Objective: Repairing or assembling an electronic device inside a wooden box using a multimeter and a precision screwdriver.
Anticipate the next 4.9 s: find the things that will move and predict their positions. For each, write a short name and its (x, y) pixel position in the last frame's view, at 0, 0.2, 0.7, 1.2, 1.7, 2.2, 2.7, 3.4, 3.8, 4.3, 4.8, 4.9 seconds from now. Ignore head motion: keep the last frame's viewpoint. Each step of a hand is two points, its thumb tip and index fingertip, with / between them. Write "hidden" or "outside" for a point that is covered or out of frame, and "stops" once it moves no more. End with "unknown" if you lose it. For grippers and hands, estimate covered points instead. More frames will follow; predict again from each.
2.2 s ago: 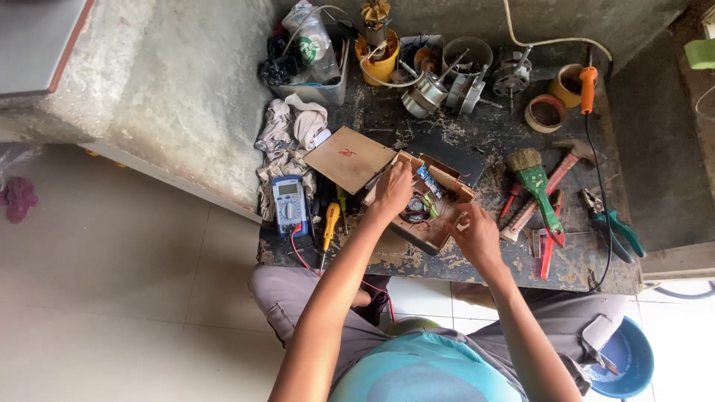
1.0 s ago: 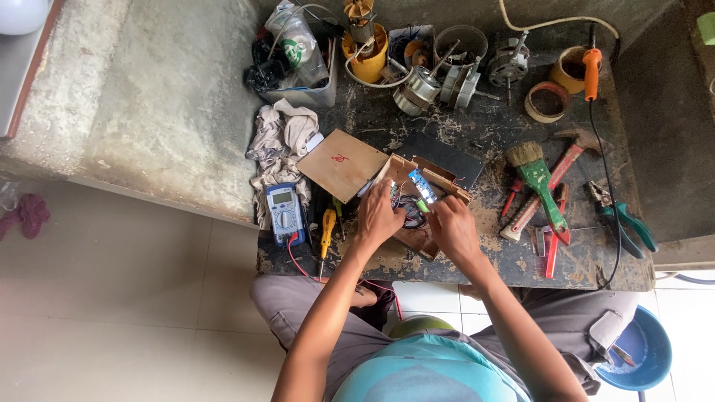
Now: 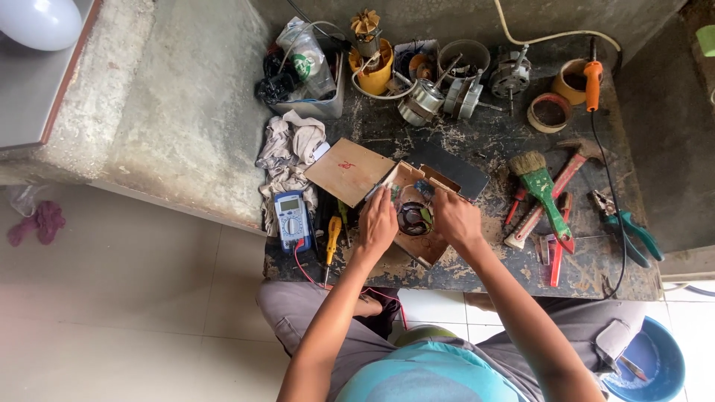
wooden lid with red marking: (349, 171) (349, 171) (349, 171) (349, 171) (349, 171) (349, 171) (349, 171) (349, 171) (345, 177) (333, 183) stops
left hand: (392, 200)/(392, 190) (394, 225)/(392, 213) (407, 246)/(407, 237) (406, 246)/(406, 238) (407, 246)/(406, 239) (406, 247)/(407, 240) (406, 246)/(407, 239) (351, 227)/(339, 219) (348, 200)/(341, 198) (345, 209)/(326, 200) (343, 216)/(316, 211) (366, 217)/(348, 203)
right hand: (437, 202)/(439, 197) (467, 214)/(465, 207) (455, 216)/(453, 211) (464, 195)/(463, 194) (454, 216)/(449, 217) (468, 206)/(459, 202) (455, 210)/(456, 198) (474, 224)/(489, 205) (450, 244)/(465, 229) (463, 228)/(463, 203) (496, 212)/(504, 202) (522, 213)/(529, 204)

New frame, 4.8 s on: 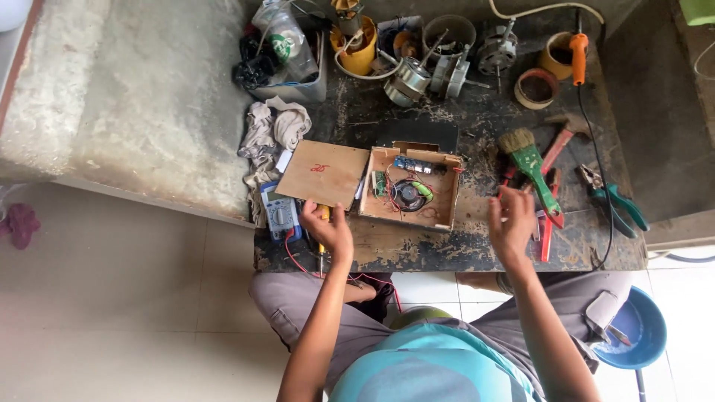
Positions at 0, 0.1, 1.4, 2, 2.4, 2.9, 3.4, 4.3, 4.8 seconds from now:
left hand: (340, 204)/(312, 200) (363, 204)/(344, 190) (414, 222)/(413, 219) (404, 185)/(404, 172) (401, 185)/(400, 171) (400, 190)/(402, 173) (398, 199)/(403, 185) (364, 192)/(369, 184) (371, 202)/(367, 189)
right hand: (493, 197)/(501, 185) (519, 196)/(527, 187) (414, 207)/(414, 189) (415, 211)/(415, 192) (413, 213)/(415, 193) (414, 218)/(414, 200) (415, 218)/(417, 202) (400, 212)/(393, 195) (399, 203)/(398, 196)

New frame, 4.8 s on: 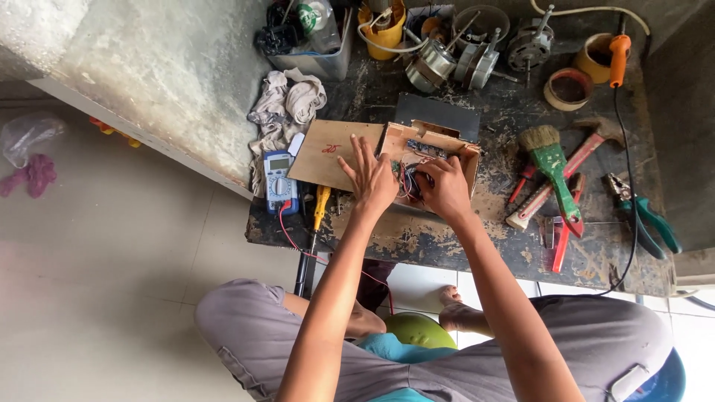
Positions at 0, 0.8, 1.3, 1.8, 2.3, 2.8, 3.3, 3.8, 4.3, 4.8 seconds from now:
small green circuit board: (395, 169) (419, 164) (413, 166) (410, 167) (412, 162) (424, 165) (425, 163) (418, 159) stops
left hand: (387, 176)/(385, 162) (414, 170)/(412, 148) (413, 169)/(417, 152) (412, 162)/(414, 152) (413, 157)/(410, 149) (423, 158)/(417, 148) (424, 154)/(413, 150) (412, 149)/(410, 151) stops
right hand: (418, 179)/(417, 171) (428, 176)/(430, 174) (429, 175)/(427, 170) (431, 173)/(436, 175) (435, 176)/(432, 170) (434, 177)/(434, 174) (446, 175)/(442, 172) (443, 175)/(441, 171) (425, 181)/(432, 175) (430, 178)/(432, 174)

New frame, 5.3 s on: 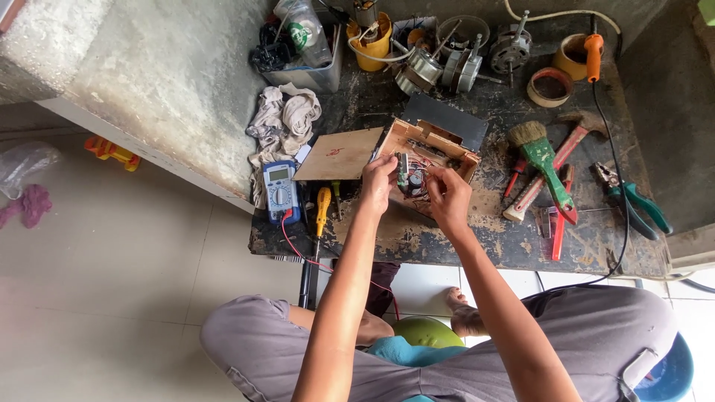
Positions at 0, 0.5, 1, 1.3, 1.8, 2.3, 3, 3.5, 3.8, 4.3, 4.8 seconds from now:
open wooden box: (428, 168) (428, 168) (428, 168) (428, 168) (418, 180) (419, 182) (433, 178) stops
green cylindrical battery: hidden hidden hidden (432, 182) (432, 182) (432, 182) (432, 182) (442, 185) (443, 184) (457, 166) (443, 173)
round black speaker: (416, 181) (416, 181) (416, 181) (416, 181) (410, 186) (410, 193) (425, 193) (431, 190) stops
left hand: (397, 154)/(399, 155) (395, 155)/(397, 151) (395, 157)/(397, 150) (403, 169)/(403, 161) (413, 200)/(404, 175) (401, 217)/(404, 211) (412, 220)/(419, 208) (422, 196)/(422, 185) (420, 197)/(418, 191) (422, 193)/(420, 195) (433, 169)/(437, 166)
right hand: (433, 174)/(427, 170) (430, 176)/(430, 175) (429, 171)/(430, 171) (437, 177)/(436, 170) (441, 186)/(436, 175) (437, 194)/(436, 186) (448, 169)/(446, 166) (455, 189)/(453, 180) (449, 195)/(452, 178) (473, 165)/(471, 163) (450, 183)/(448, 172)

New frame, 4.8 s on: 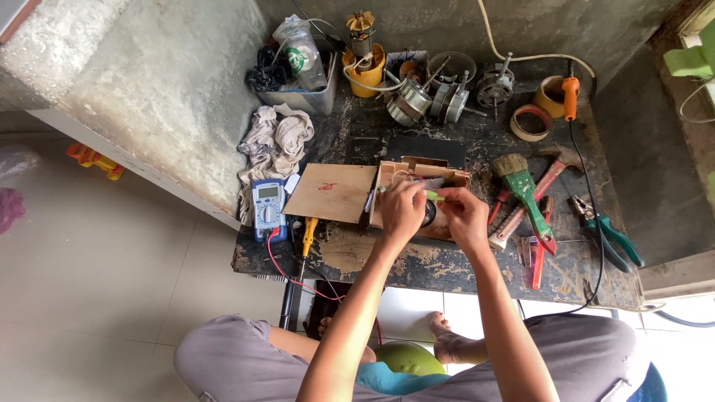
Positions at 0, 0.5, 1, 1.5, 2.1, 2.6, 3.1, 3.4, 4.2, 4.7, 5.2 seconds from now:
left hand: (423, 190)/(426, 187) (419, 201)/(420, 194) (420, 200)/(418, 196) (419, 202)/(419, 195) (422, 201)/(417, 192) (422, 204)/(418, 196) (422, 205)/(419, 196) (422, 204)/(420, 196) (417, 196)/(419, 189) stops

